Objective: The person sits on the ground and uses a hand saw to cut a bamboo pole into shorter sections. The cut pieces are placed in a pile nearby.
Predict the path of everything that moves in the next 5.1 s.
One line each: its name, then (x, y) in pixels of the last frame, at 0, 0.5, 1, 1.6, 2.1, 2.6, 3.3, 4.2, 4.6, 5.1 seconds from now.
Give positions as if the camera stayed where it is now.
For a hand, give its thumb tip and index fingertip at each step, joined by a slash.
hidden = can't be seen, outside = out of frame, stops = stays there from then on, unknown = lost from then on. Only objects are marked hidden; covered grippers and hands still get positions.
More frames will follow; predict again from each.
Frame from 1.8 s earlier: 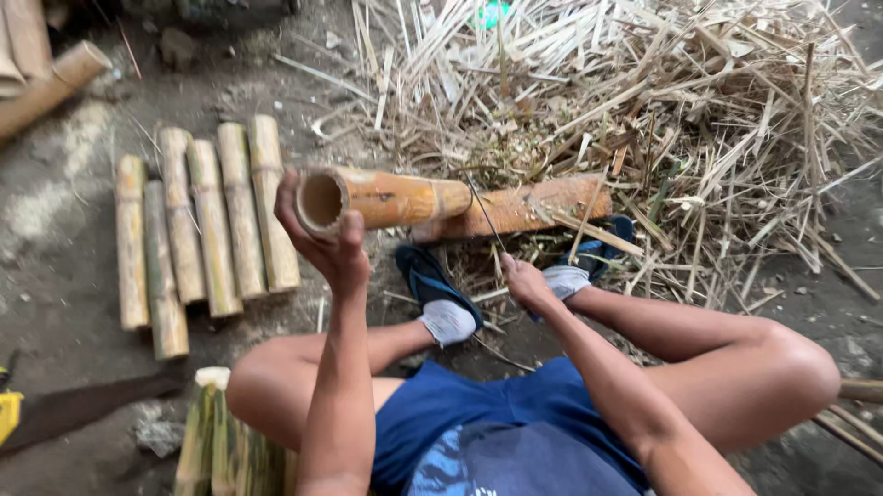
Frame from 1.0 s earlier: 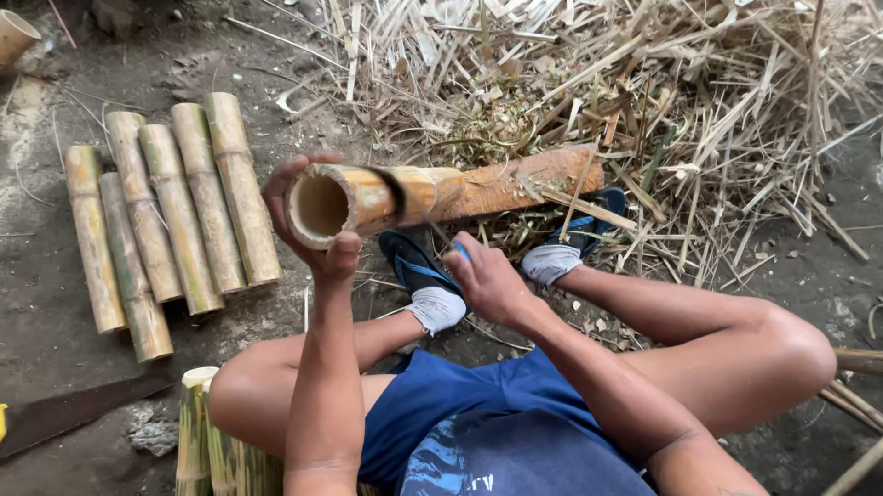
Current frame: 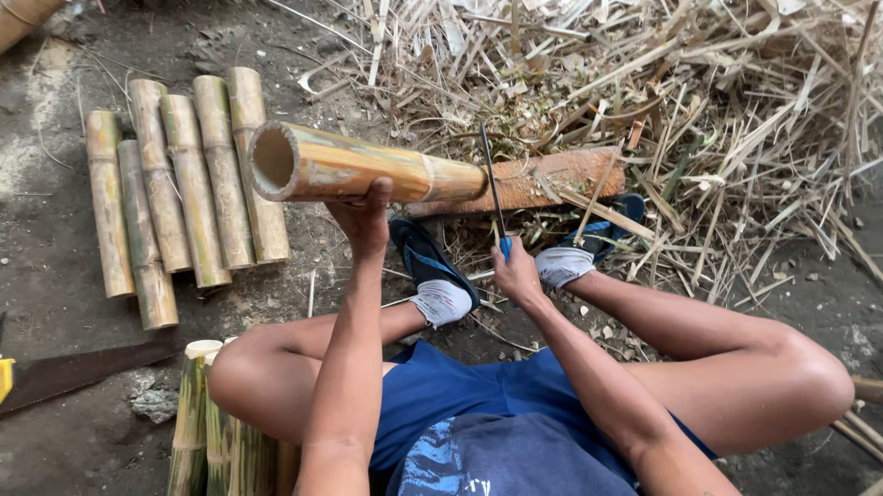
yellow-orange bamboo tube: (367, 169) (355, 159) (323, 131) (301, 141) (307, 139) (312, 141) (309, 146) (313, 143) (309, 151) (302, 162)
blue-handled machete: (494, 190) (498, 193) (470, 135) (457, 128) (460, 137) (445, 146) (454, 134) (472, 174) (458, 127) (456, 127)
left hand: (382, 187)/(336, 163) (397, 174)/(320, 164) (386, 152)/(316, 140) (367, 159)/(300, 145) (374, 164)/(320, 140) (382, 168)/(334, 139) (373, 170)/(317, 145) (381, 173)/(321, 147) (375, 172)/(311, 154) (371, 177)/(305, 166)
right hand: (496, 248)/(507, 241) (504, 247)/(516, 249) (496, 224)/(506, 209) (487, 218)/(495, 205) (490, 217)/(500, 211) (481, 217)/(489, 214) (485, 222)/(496, 212) (489, 230)/(501, 225) (482, 218)/(493, 203) (481, 217)/(492, 208)

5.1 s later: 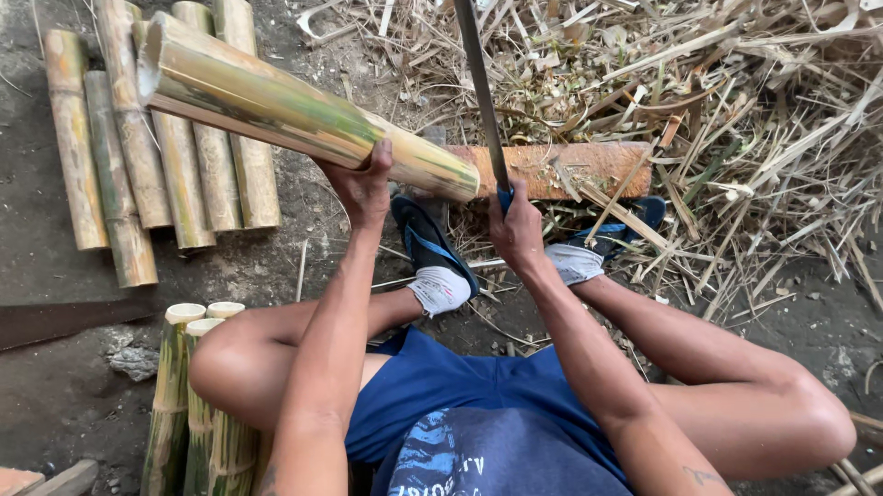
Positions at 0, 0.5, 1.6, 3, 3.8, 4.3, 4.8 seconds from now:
blue-handled machete: (484, 99) (479, 100) (485, 122) (481, 153) (481, 121) stops
left hand: (389, 149)/(313, 124) (391, 153)/(332, 120) (397, 155)/(332, 117) (393, 160)/(345, 122) (401, 149)/(318, 118) (390, 152)/(305, 128) (389, 158)/(320, 131)

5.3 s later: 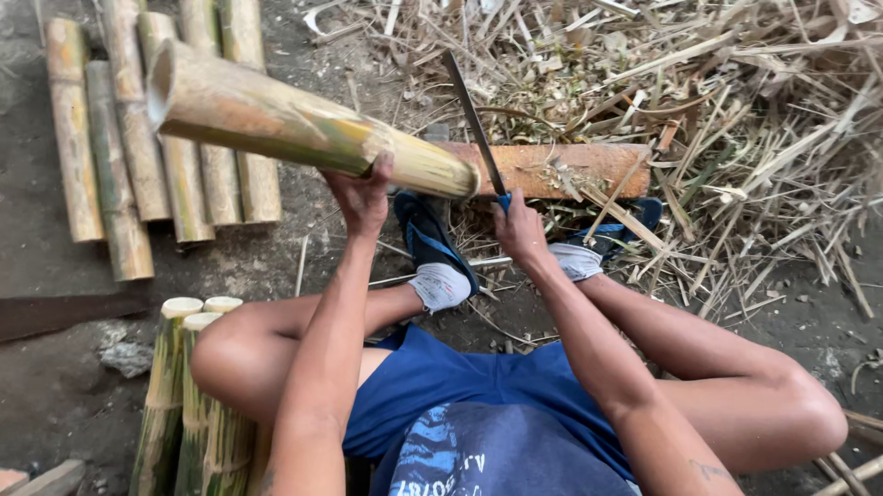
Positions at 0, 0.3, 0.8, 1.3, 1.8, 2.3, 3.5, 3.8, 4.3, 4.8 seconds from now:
yellow-orange bamboo tube: (315, 134) (322, 137) (335, 124) (334, 127) (338, 126) (346, 121) (335, 128) (335, 124) stops
blue-handled machete: (477, 131) (483, 151) (503, 105) (506, 107) (502, 105) (490, 101) (501, 132) (498, 108) (492, 123) (491, 118)
left hand: (391, 166)/(323, 131) (390, 168)/(329, 132) (406, 151)/(349, 122) (403, 156)/(345, 124) (411, 161)/(372, 129) (420, 164)/(374, 125) (403, 159)/(344, 123) (409, 156)/(340, 123) (410, 159)/(335, 126) (412, 160)/(362, 122)
right hand: (495, 208)/(508, 199) (496, 214)/(507, 205) (509, 198)/(520, 189) (516, 200)/(530, 194) (515, 202)/(528, 196) (509, 200)/(522, 194) (511, 213)/(523, 205) (508, 197)/(518, 191) (504, 205)/(518, 200) (505, 205)/(518, 200)

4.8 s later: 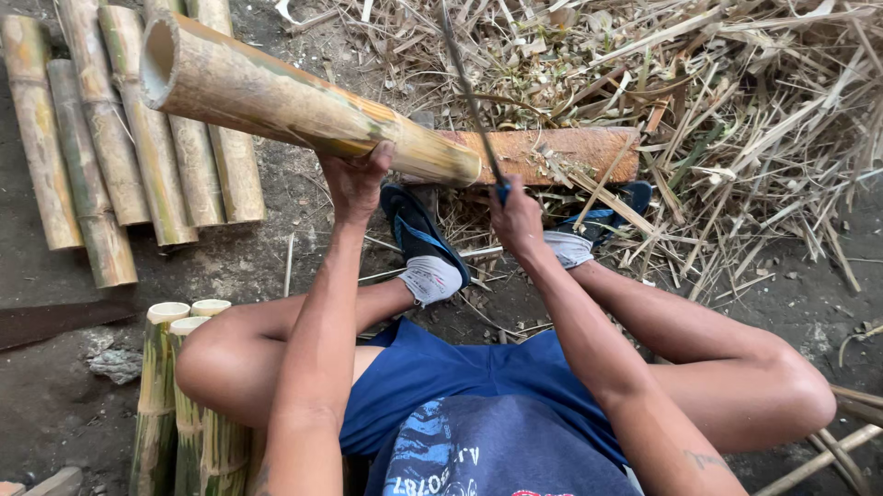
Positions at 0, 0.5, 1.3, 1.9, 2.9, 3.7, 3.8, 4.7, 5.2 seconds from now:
yellow-orange bamboo tube: (312, 114) (321, 121) (325, 118) (329, 110) (328, 117) (325, 110) (329, 108) stops
blue-handled machete: (473, 105) (476, 141) (477, 126) (496, 109) (483, 144) (500, 93) (494, 107) (492, 88) (480, 116)
left hand: (392, 152)/(339, 115) (393, 161)/(341, 119) (406, 150)/(323, 113) (409, 152)/(339, 109) (396, 148)/(311, 115) (399, 139)/(312, 105) (402, 137)/(312, 104) (398, 143)/(329, 99) (400, 145)/(331, 97)
right hand: (492, 193)/(504, 187) (495, 201)/(508, 197) (494, 191)/(506, 187) (505, 191)/(519, 186) (494, 210)/(507, 205) (507, 189)/(519, 186) (500, 191)/(510, 188) (501, 192)/(516, 184) (496, 200)/(510, 191)

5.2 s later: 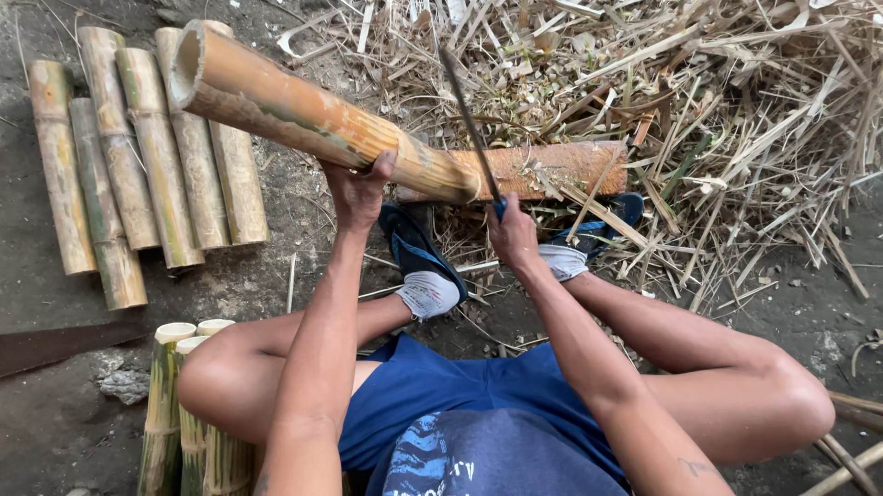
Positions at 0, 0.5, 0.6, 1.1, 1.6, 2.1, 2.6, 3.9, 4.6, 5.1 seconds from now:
yellow-orange bamboo tube: (326, 125) (314, 128) (314, 129) (313, 138) (317, 133) (318, 138) (313, 134) (310, 133) (319, 146) (319, 146)
blue-handled machete: (473, 132) (476, 128) (480, 108) (476, 107) (485, 107) (476, 126) (478, 128) (472, 114) (474, 157) (470, 134)
left hand: (393, 161)/(327, 118) (382, 160)/(308, 129) (384, 158)/(308, 130) (378, 164)/(299, 140) (382, 161)/(319, 129) (382, 165)/(321, 131) (374, 163)/(305, 131) (369, 162)/(312, 130) (374, 172)/(306, 144) (388, 172)/(322, 145)

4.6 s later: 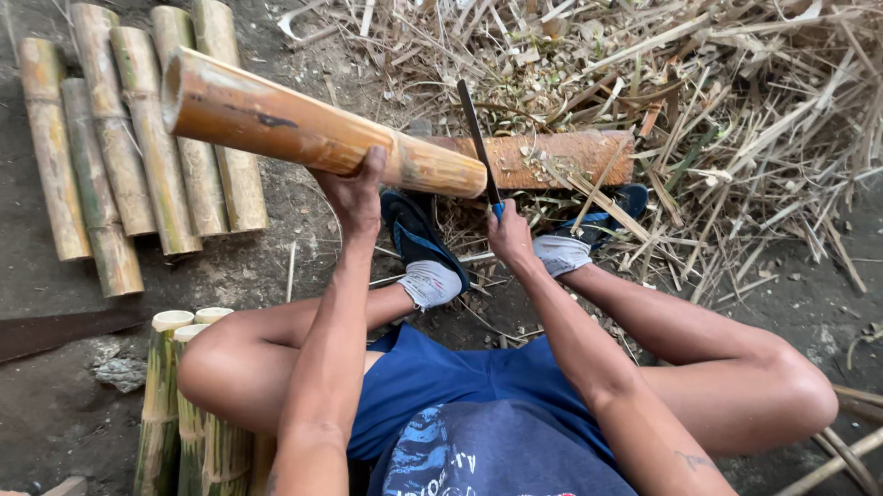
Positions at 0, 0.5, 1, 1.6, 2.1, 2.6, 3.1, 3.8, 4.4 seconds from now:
blue-handled machete: (480, 149) (478, 125) (483, 145) (495, 141) (488, 153) (490, 97) (489, 99) (493, 145) (484, 110)
left hand: (381, 163)/(311, 133) (395, 163)/(327, 134) (397, 163)/(336, 136) (397, 168)/(347, 133) (389, 169)/(317, 139) (390, 166)/(337, 136) (392, 167)/(332, 139) (391, 169)/(321, 137) (395, 164)/(314, 141)
right hand: (491, 213)/(501, 209) (494, 202)/(506, 192) (497, 200)/(509, 196) (500, 203)/(514, 198) (496, 213)/(509, 209) (496, 187)/(509, 176) (494, 189)/(508, 181) (495, 205)/(508, 204) (496, 195)/(506, 196)

